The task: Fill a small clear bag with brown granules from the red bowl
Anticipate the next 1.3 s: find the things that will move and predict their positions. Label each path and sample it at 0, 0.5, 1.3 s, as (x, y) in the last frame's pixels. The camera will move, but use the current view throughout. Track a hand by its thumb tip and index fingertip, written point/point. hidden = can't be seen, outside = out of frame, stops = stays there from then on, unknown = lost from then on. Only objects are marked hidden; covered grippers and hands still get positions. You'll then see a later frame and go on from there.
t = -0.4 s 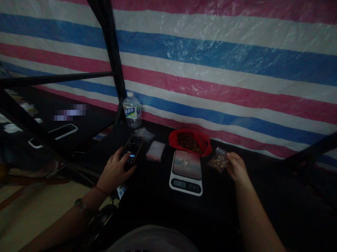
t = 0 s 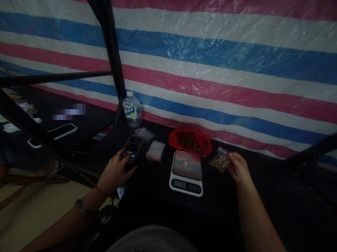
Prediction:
left hand: (135, 166)/(132, 154) (162, 172)/(168, 162) (196, 175)/(201, 163)

